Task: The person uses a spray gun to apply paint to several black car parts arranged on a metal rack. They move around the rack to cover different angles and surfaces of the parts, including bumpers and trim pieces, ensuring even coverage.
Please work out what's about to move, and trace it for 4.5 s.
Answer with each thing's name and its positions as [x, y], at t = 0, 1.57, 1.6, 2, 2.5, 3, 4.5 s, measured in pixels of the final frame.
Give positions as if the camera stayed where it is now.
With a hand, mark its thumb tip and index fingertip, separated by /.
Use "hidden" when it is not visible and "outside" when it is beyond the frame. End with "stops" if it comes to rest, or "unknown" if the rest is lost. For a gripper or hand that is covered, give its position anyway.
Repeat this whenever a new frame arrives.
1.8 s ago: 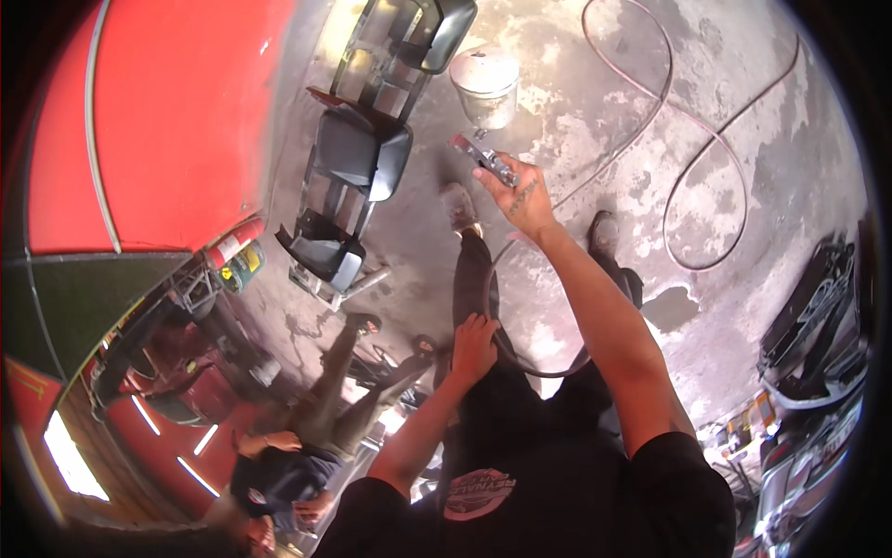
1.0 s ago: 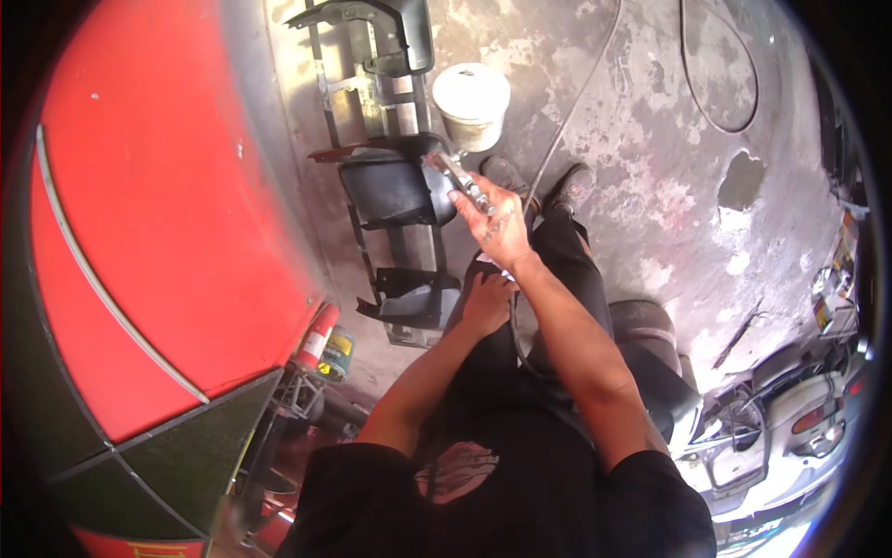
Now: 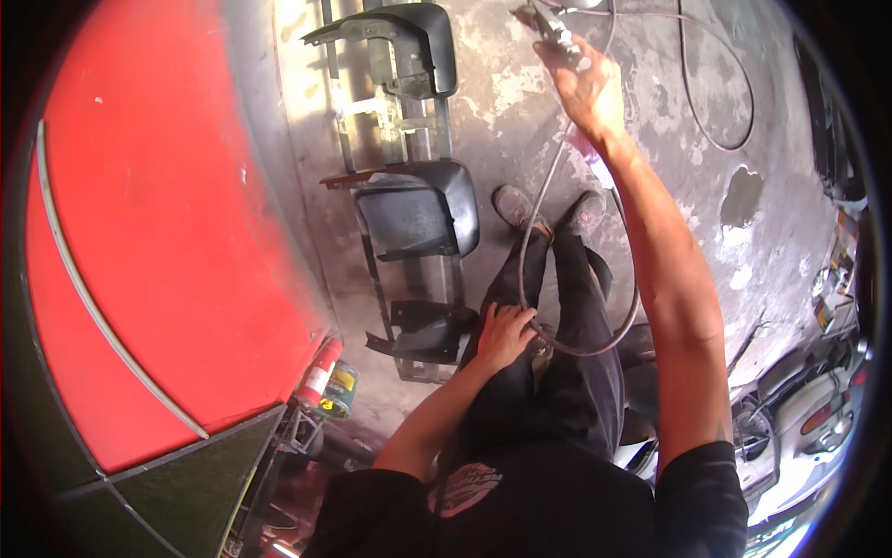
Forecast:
silver spray gun with paint cup: [553, 28] [541, 304] [538, 320] [524, 339] [524, 344] [517, 407] [529, 402]
long air hose: [560, 347] [589, 382] [588, 386] [581, 415] [544, 436] [527, 446] [529, 446]
left hand: [530, 332]/[533, 312] [553, 355]/[558, 342] [555, 358]/[560, 345] [552, 392]/[555, 378] [523, 407]/[527, 393] [507, 421]/[511, 409] [503, 429]/[506, 420]
right hand: [540, 60]/[551, 48] [563, 311]/[561, 287] [558, 327]/[555, 302] [535, 354]/[534, 332] [522, 366]/[527, 344] [522, 417]/[524, 399] [536, 409]/[540, 392]

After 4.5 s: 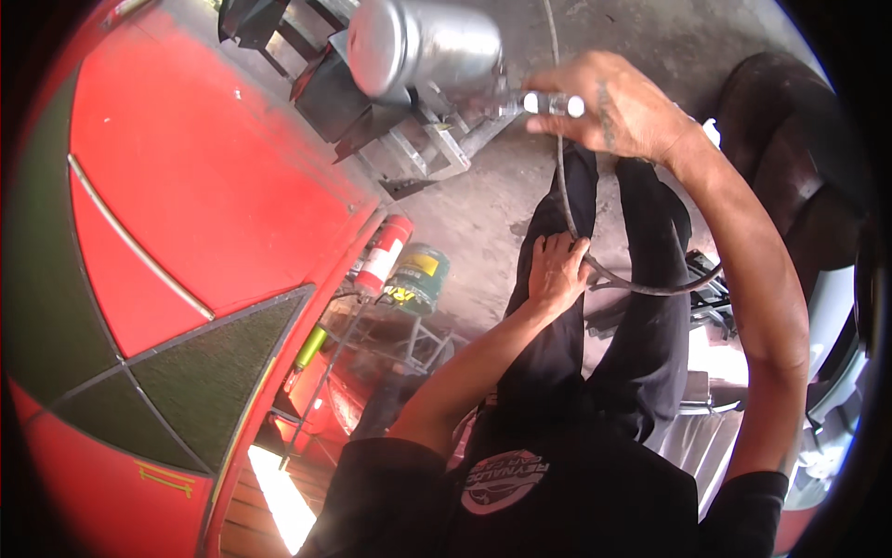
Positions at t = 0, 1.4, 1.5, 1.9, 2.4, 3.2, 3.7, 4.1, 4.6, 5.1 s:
silver spray gun with paint cup: [505, 100] [415, 234] [461, 215] [425, 237] [481, 233] [397, 256] [343, 238] [343, 237] [353, 237] [352, 225]
long air hose: [617, 282] [513, 349] [514, 353] [511, 356] [455, 360] [415, 336] [412, 337] [409, 338] [411, 340] [410, 323]
left hand: [583, 266]/[584, 245] [503, 316]/[509, 307] [504, 317]/[511, 308] [502, 320]/[508, 311] [460, 326]/[462, 321] [431, 303]/[433, 298] [434, 300]/[435, 295] stops
right hand: [536, 114]/[530, 76] [428, 251]/[433, 228] [457, 236]/[468, 212] [431, 252]/[436, 230] [461, 237]/[478, 225] [387, 251]/[403, 246] [344, 245]/[352, 237] [342, 241]/[354, 235] [353, 242]/[359, 235] [352, 224]/[372, 222]

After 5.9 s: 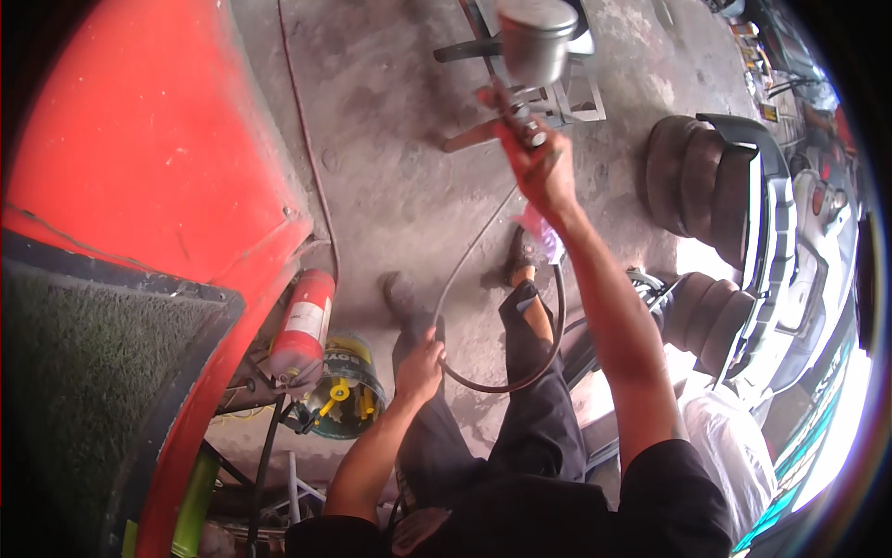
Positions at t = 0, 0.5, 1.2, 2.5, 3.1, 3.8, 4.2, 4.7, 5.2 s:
silver spray gun with paint cup: [516, 112] [623, 94] [621, 137] [680, 90] [665, 46] [667, 2] [675, 22] [670, 38] [672, 54]
long air hose: [477, 386] [468, 385] [475, 390] [667, 296] [690, 208] [716, 157] [729, 157] [736, 181] [730, 204]
left hand: [437, 358]/[440, 351] [434, 363]/[438, 356] [437, 362]/[436, 356] [601, 317]/[604, 301] [638, 247]/[635, 226] [666, 208]/[663, 195] [688, 209]/[686, 198] [692, 233]/[690, 225] [681, 253]/[680, 244]
right hand: [500, 130]/[510, 120] [595, 97]/[604, 120] [593, 135]/[596, 145] [677, 104]/[670, 98] [669, 63]/[664, 57] [675, 16]/[668, 12] [690, 37]/[673, 28] [684, 57]/[672, 46] [683, 72]/[672, 67]

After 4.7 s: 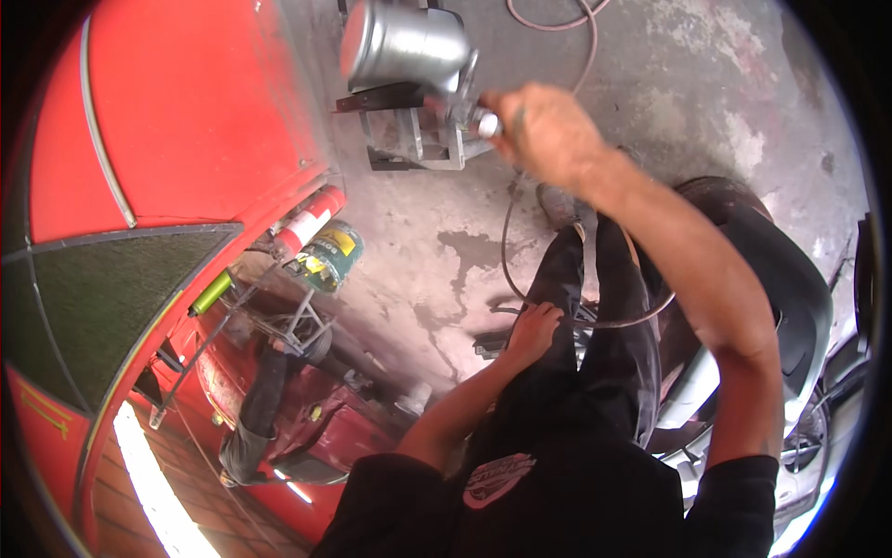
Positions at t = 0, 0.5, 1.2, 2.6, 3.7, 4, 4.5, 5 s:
silver spray gun with paint cup: [460, 106] [488, 124] [435, 152] outside hidden outside [585, 86] [649, 5]
long air hose: [595, 325] [569, 339] [565, 333] [574, 298] [608, 213] [613, 267] [636, 264] outside
left hand: [555, 324]/[559, 315] [543, 330]/[547, 321] [546, 328]/[550, 319] [551, 311]/[551, 303] [569, 280]/[562, 271] [558, 290]/[553, 275] [568, 217]/[564, 206] [580, 140]/[565, 127]
right hand: [486, 135]/[487, 112] [483, 158]/[493, 141] [446, 181]/[455, 157] outside outside outside [610, 123]/[605, 93] [715, 38]/outside

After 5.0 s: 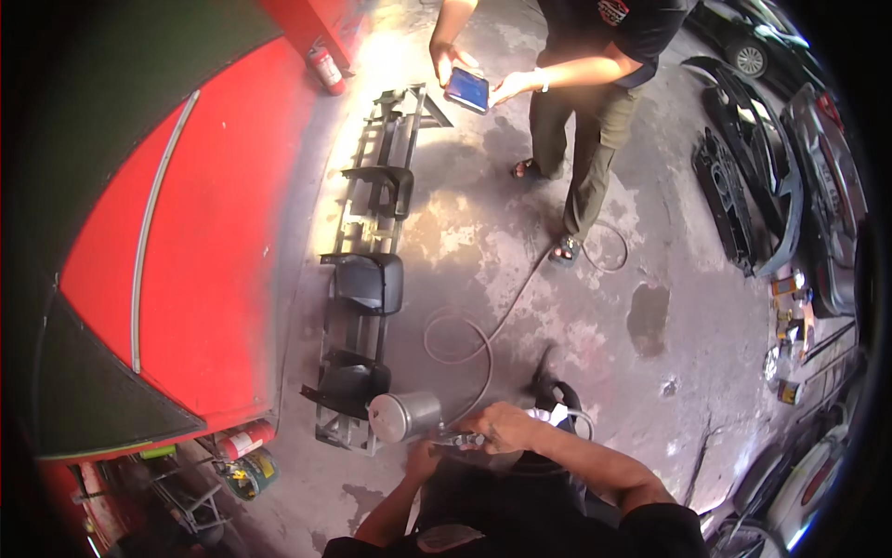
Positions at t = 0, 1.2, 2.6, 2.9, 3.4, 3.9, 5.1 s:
silver spray gun with paint cup: [449, 437] [561, 185] [406, 100] [368, 116] [342, 116] [337, 131] [396, 120]
long air hose: [485, 384] [603, 178] [514, 125] [487, 103] [455, 94] [452, 93] [480, 94]
left hand: [441, 451]/[435, 443] [507, 335]/[499, 330] [535, 189]/[539, 199] [546, 147]/[544, 152] [520, 136]/[518, 139] [509, 133]/[507, 132] [518, 129]/[512, 128]
right hand: [469, 445]/[454, 422] [597, 200]/[564, 173] [415, 96]/[411, 100] [377, 114]/[375, 118] [343, 117]/[345, 121] [344, 129]/[346, 130] [404, 117]/[398, 119]

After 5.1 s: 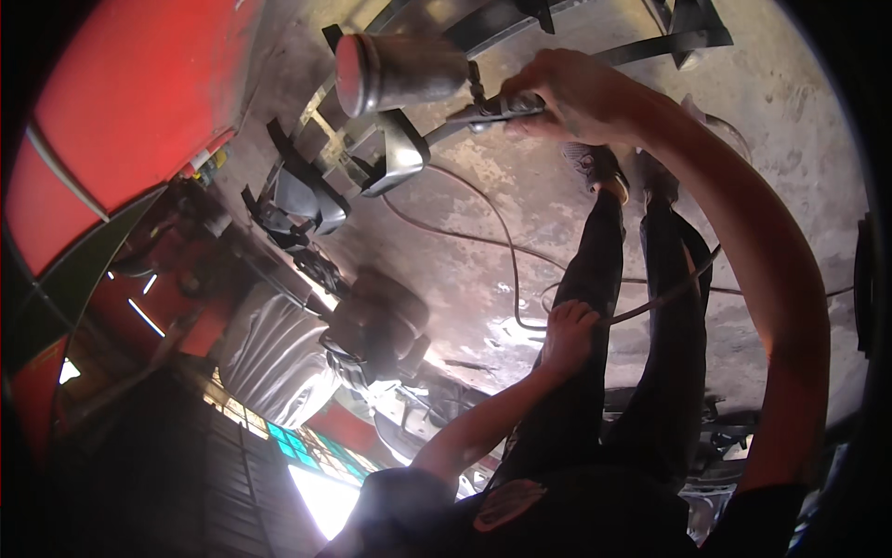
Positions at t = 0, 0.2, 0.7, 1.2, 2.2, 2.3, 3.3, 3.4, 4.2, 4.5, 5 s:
silver spray gun with paint cup: [482, 109] [430, 50] [464, 166] [381, 300] [476, 262] [477, 263] [457, 244] [441, 247] [352, 253] [342, 268] [330, 238]
long air hose: [630, 314] [627, 306] [596, 354] [488, 369] [554, 374] [557, 373] [557, 377] [552, 375] [522, 366] [511, 366] [506, 365]
left hand: [587, 327]/[593, 316] [583, 331]/[588, 320] [567, 345]/[568, 339] [558, 348]/[558, 343] [543, 359]/[542, 358] [542, 360]/[542, 359] [551, 370]/[553, 366] [550, 369]/[550, 365] [550, 354]/[549, 354] [542, 350]/[540, 350] [547, 360]/[549, 353]
right hand: [508, 125]/[498, 104] [470, 77]/[473, 65] [487, 198]/[487, 166] [400, 314]/[403, 305] [491, 276]/[493, 263] [492, 278]/[493, 263] [461, 263]/[462, 252] [447, 262]/[449, 252] [364, 267]/[368, 246] [352, 281]/[359, 260] [333, 250]/[340, 226]

